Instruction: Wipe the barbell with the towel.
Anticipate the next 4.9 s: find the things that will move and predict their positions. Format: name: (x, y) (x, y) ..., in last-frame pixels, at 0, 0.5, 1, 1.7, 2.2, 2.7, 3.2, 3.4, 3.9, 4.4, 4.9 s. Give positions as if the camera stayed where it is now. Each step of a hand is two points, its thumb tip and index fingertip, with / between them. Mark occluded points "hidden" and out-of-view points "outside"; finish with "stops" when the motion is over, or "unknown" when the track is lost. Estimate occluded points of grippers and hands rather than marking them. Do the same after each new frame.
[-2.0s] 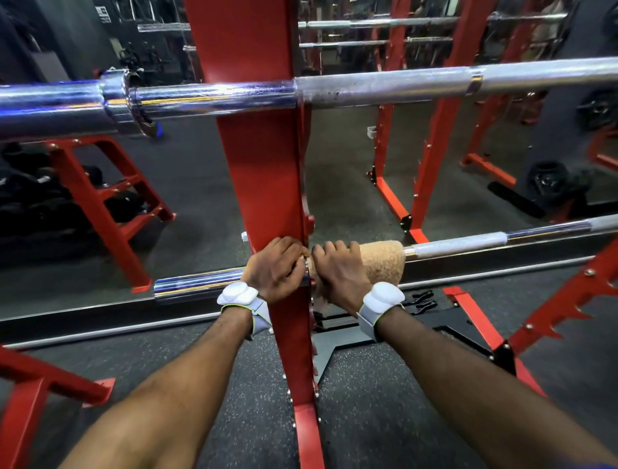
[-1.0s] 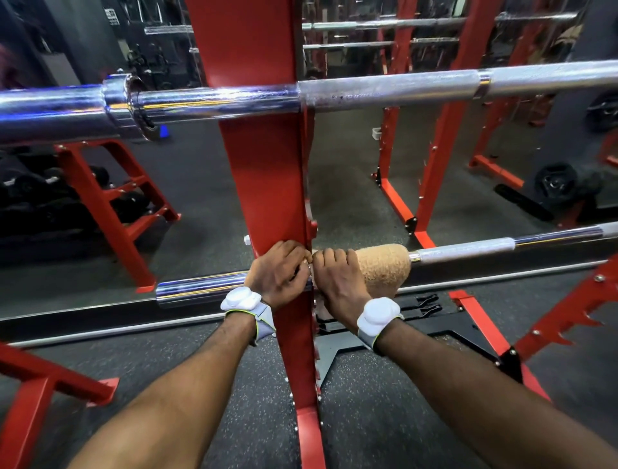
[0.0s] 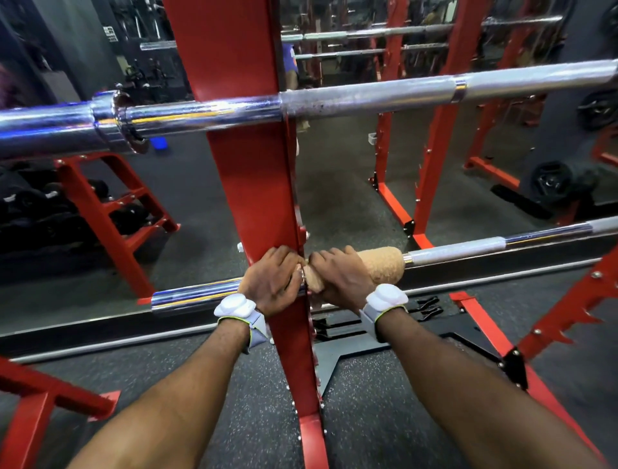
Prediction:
tan towel: (371, 268) (373, 269) (370, 269) (373, 279) (377, 279) (386, 275) (405, 263) (408, 271) (463, 264) (466, 265) (481, 257)
left hand: (299, 267)/(299, 267) (300, 269)/(298, 267) (301, 268)/(296, 268) (300, 270)/(297, 266) (300, 269)/(297, 265) (301, 267)/(300, 264) (374, 248)/(378, 249) (391, 224)/(391, 233) (398, 240)/(395, 243) (398, 243)/(390, 252) (392, 252)/(385, 254)
right hand: (326, 296)/(323, 273) (318, 285)/(317, 271) (317, 288)/(315, 272) (340, 286)/(341, 266) (353, 286)/(353, 267) (345, 288)/(345, 268) (358, 262)/(357, 262) (382, 249)/(386, 253) (433, 265)/(433, 248) (429, 261)/(428, 245) (436, 259)/(437, 247)

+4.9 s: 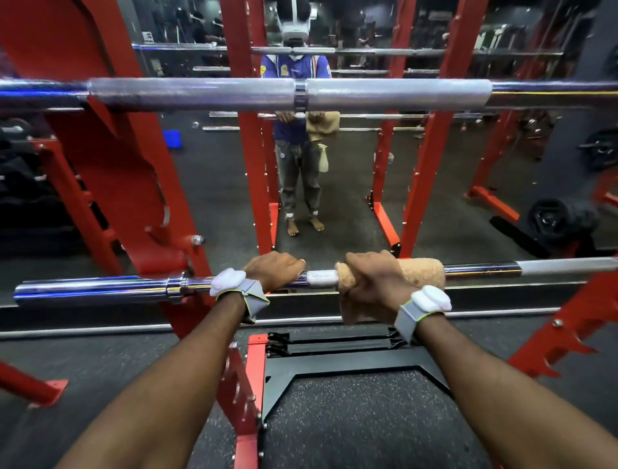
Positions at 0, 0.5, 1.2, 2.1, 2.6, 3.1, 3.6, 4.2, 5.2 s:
tan towel: (389, 285) (401, 286) (423, 284) (462, 281) (463, 303) (450, 291) (461, 280) (466, 300) (479, 298)
left hand: (296, 269)/(293, 271) (299, 268)/(296, 269) (376, 257)/(358, 266) (394, 261)/(387, 252) (392, 262)/(388, 249) (392, 253)/(374, 254) (391, 254)/(376, 259) (388, 260)/(383, 254) (395, 259)/(387, 255)
right hand: (343, 283)/(347, 269) (361, 283)/(365, 269) (388, 294)/(390, 272) (419, 284)/(423, 271) (432, 293)/(427, 288) (411, 282)/(414, 269) (418, 284)/(422, 270) (429, 279)/(434, 269) (446, 281)/(450, 268)

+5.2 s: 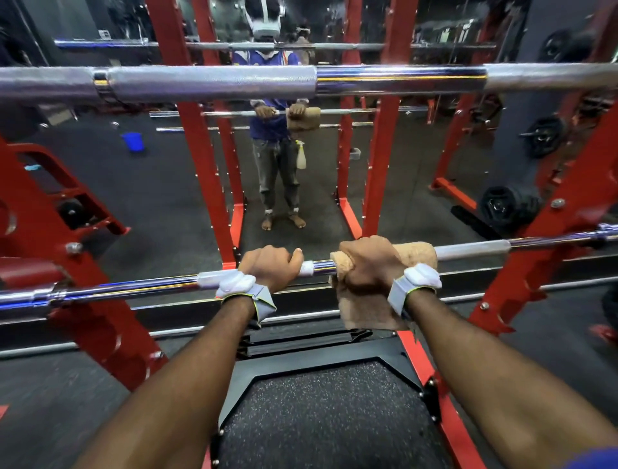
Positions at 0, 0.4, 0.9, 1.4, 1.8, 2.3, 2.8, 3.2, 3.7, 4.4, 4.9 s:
tan towel: (379, 288) (385, 279) (396, 285) (409, 282) (392, 266) (367, 270) (396, 282) (340, 279) (338, 281) (416, 268) (485, 257)
left hand: (294, 255)/(291, 252) (296, 251)/(287, 261) (296, 252)/(290, 258) (296, 252)/(289, 259) (296, 249)/(286, 262) (296, 248)/(281, 264) (293, 251)/(286, 254) (289, 249)/(285, 257) (292, 247)/(281, 261) (346, 234)/(339, 254) (430, 237)/(414, 245)
right hand: (348, 273)/(352, 260) (353, 271)/(357, 258) (365, 271)/(370, 257) (372, 271)/(375, 254) (354, 283)/(354, 263) (336, 277)/(334, 263) (352, 265)/(357, 259) (295, 281)/(300, 263) (299, 274)/(303, 261) (386, 268)/(391, 255) (445, 257)/(452, 247)

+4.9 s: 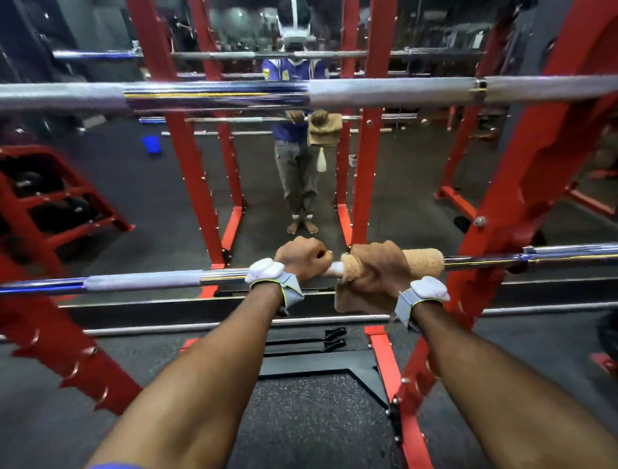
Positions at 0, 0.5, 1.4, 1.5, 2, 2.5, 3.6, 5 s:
tan towel: (389, 276) (389, 290) (411, 271) (402, 288) (406, 279) (411, 271) (405, 272) (411, 276)
left hand: (329, 252)/(319, 259) (345, 250)/(334, 257) (345, 256)/(339, 253) (346, 258)/(343, 250) (346, 252)/(336, 253) (346, 254)/(338, 251) (343, 248)/(336, 251) (345, 240)/(340, 248)
right hand: (348, 273)/(360, 264) (363, 281)/(364, 273) (366, 279)/(371, 263) (366, 273)/(370, 263) (363, 275)/(368, 263) (367, 279)/(368, 268) (357, 278)/(357, 268) (368, 282)/(370, 268)

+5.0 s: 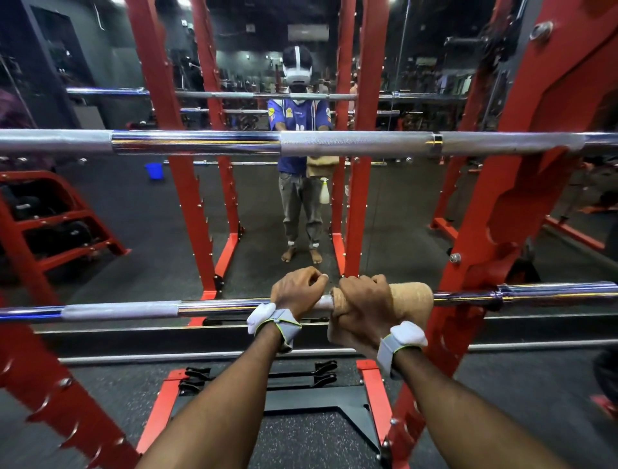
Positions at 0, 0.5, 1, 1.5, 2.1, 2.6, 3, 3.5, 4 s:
tan towel: (388, 311) (412, 312) (430, 309) (434, 303) (427, 313) (433, 323) (431, 311) (443, 317) (497, 326)
left hand: (324, 274)/(320, 281) (326, 282)/(327, 283) (363, 288)/(358, 290) (365, 284)/(356, 286) (363, 291)/(359, 283) (364, 288)/(358, 288) (366, 292)/(364, 284) (377, 285)/(361, 296) (452, 283)/(433, 294)
right hand: (346, 316)/(348, 302) (365, 304)/(371, 300) (383, 320)/(388, 304) (390, 320)/(396, 303) (400, 310)/(411, 297) (391, 305)/(399, 298) (400, 310)/(400, 295) (453, 324)/(439, 296) (524, 314)/(516, 292)

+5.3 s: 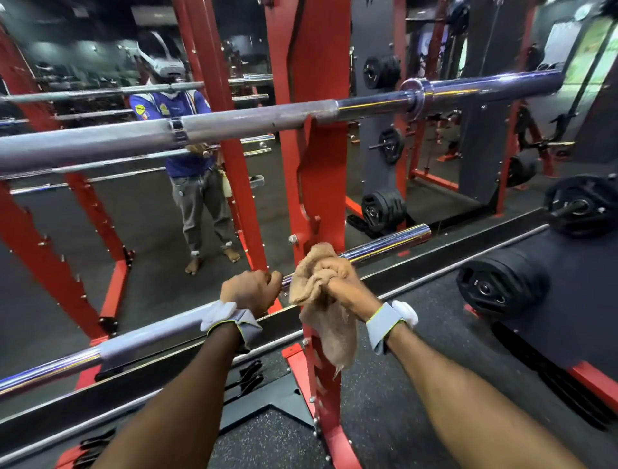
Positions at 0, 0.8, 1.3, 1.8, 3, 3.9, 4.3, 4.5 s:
tan towel: (323, 298) (327, 303) (370, 283) (364, 260) (357, 257) (381, 250) (400, 250) (410, 243)
left hand: (276, 273)/(264, 286) (278, 272)/(266, 287) (291, 269)/(287, 276) (308, 262)/(308, 264) (333, 307)/(320, 274) (337, 290)/(322, 264) (338, 286)/(321, 267) (341, 280)/(322, 262)
right hand: (325, 287)/(321, 290) (330, 289)/(321, 284) (379, 257)/(369, 242) (350, 270)/(344, 238) (369, 282)/(354, 251) (373, 277)/(360, 243) (378, 264)/(376, 245) (391, 260)/(386, 239)

